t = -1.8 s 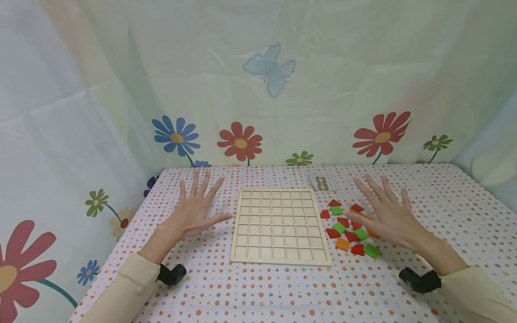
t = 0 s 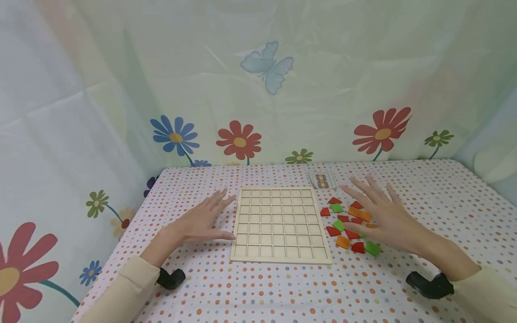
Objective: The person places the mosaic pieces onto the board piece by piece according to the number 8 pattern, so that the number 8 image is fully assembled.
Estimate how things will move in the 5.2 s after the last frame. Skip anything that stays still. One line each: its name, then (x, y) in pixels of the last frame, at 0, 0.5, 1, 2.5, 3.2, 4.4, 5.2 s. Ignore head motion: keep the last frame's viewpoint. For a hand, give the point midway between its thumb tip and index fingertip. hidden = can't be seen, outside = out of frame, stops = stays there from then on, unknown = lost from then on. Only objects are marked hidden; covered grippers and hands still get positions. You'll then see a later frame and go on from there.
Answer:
red quarter-circle mosaic piece: (333, 231) (333, 231) (333, 231) (329, 229) (330, 229) (294, 202) (266, 198)
left hand: (246, 215) (252, 222) (251, 226) (251, 226) (248, 230) unknown
right hand: (354, 206) (343, 225) (346, 232) (337, 235) (336, 235) (304, 204) (274, 198)

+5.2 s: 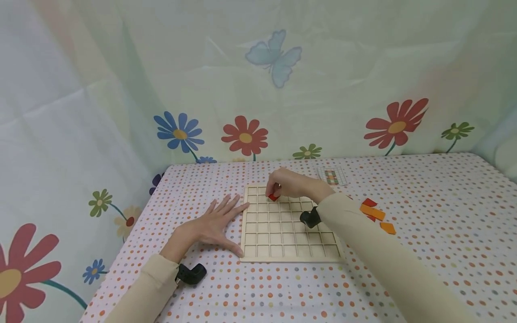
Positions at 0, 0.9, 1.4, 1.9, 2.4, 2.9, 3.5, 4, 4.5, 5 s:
orange square mosaic piece: (354, 243) (354, 243) (354, 243) (354, 243) (354, 243) (352, 242) (356, 240) (328, 217) (293, 196) (284, 198)
right hand: (281, 196) (280, 198) (285, 208) (338, 236) (359, 246) (361, 243) (363, 244) (337, 217) (303, 195) (294, 195)

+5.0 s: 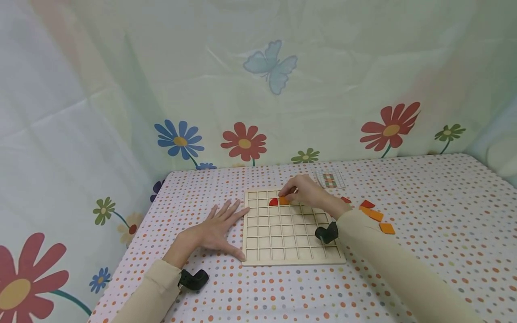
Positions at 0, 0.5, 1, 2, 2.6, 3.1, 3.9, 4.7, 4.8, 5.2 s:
red quarter-circle mosaic piece: (371, 250) (371, 250) (371, 250) (371, 250) (370, 248) (372, 246) (371, 243) (329, 207) (321, 203) (303, 197)
right hand: (294, 198) (293, 198) (294, 200) (357, 231) (381, 252) (381, 250) (379, 247) (335, 211) (329, 206) (313, 198)

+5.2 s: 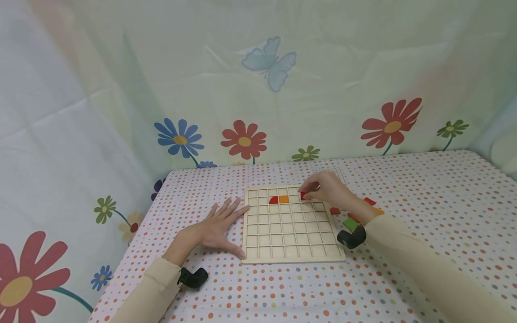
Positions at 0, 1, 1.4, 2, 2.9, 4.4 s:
red quarter-circle mosaic piece: (304, 195) (294, 198) stops
right hand: (314, 195) (304, 196) (304, 196) (307, 199) (362, 230) (356, 229)

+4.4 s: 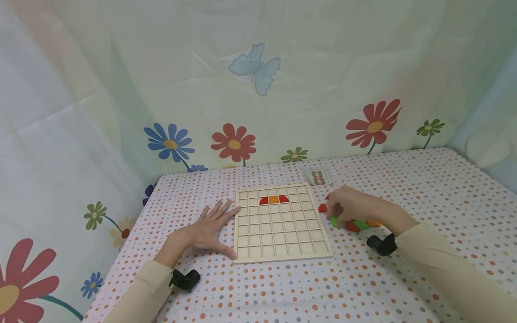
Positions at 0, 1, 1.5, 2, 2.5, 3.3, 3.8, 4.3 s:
green square mosaic piece: (334, 221) (286, 203) stops
right hand: (343, 225) (296, 203) (294, 205) (294, 204) (293, 205) (300, 203) (338, 212) (342, 206)

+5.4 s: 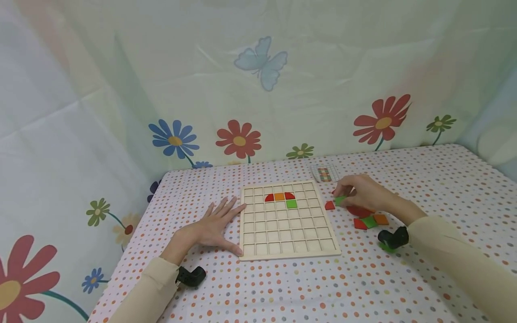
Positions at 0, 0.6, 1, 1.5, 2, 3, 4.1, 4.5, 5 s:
green square mosaic piece: (340, 201) (281, 199) (270, 205) stops
right hand: (348, 202) (292, 200) (279, 204) (278, 204) (277, 203) (281, 204) (382, 240) (389, 240) (370, 228)

